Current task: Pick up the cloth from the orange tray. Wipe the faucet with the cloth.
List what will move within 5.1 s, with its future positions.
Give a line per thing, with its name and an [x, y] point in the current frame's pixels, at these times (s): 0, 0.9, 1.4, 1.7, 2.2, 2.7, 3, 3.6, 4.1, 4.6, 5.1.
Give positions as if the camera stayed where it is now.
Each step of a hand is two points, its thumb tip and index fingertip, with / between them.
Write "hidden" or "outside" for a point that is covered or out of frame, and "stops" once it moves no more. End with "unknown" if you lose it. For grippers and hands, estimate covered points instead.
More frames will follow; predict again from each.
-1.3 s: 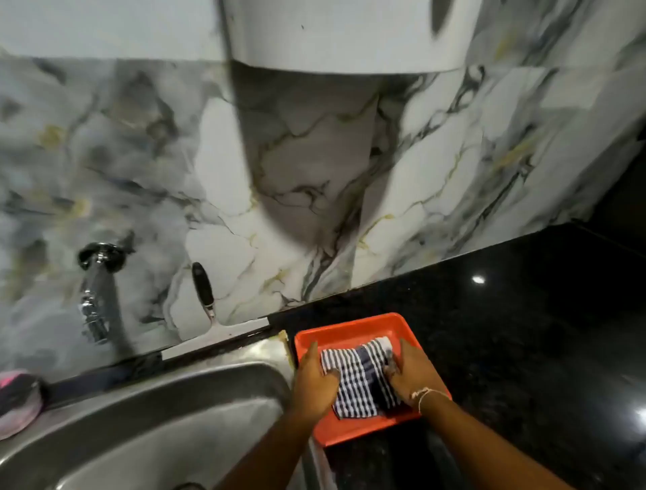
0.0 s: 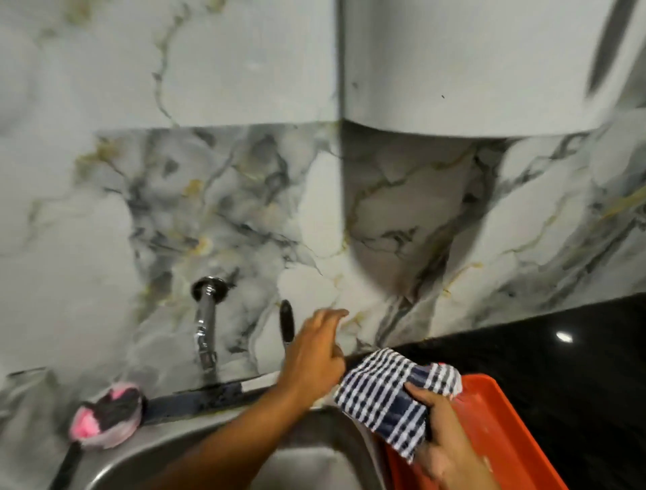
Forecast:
navy and white checked cloth: [394, 398] [185, 316] [195, 287] [210, 299] [186, 295] [179, 301] [208, 332] [199, 352] [208, 344] [192, 339] [197, 370]
left hand: [333, 350]/[347, 313] [168, 218]/[191, 183] stops
right hand: [397, 392]/[387, 391] [193, 298]/[172, 306] [186, 312]/[181, 291] [173, 347]/[179, 317] [171, 322]/[172, 294] [177, 326]/[170, 302] [202, 323]/[198, 323] [209, 324]/[196, 340] [175, 411]/[187, 385] [183, 397]/[175, 340] [204, 337]/[193, 350]

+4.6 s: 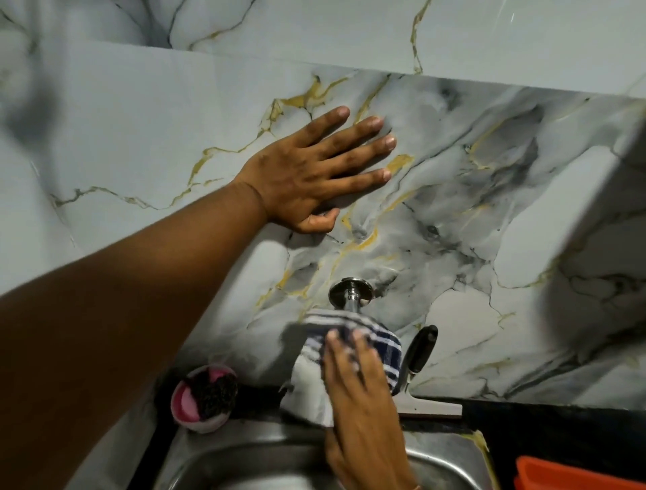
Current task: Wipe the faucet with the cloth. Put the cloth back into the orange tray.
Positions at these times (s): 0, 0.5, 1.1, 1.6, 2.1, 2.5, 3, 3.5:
navy and white checked cloth: [338, 359] [342, 403] [341, 337] [347, 318] [350, 356] outside outside outside
left hand: [340, 195]/[390, 152] [339, 196]/[391, 152] [341, 197]/[390, 152] [342, 197]/[391, 153] [343, 200]/[390, 156] [434, 307]/[431, 306] outside outside/[556, 489]
right hand: [325, 436]/[319, 354] [357, 363]/[331, 368] [365, 303]/[330, 317] [318, 373]/[315, 333] [323, 423]/[320, 391] [510, 461]/[472, 430] outside outside

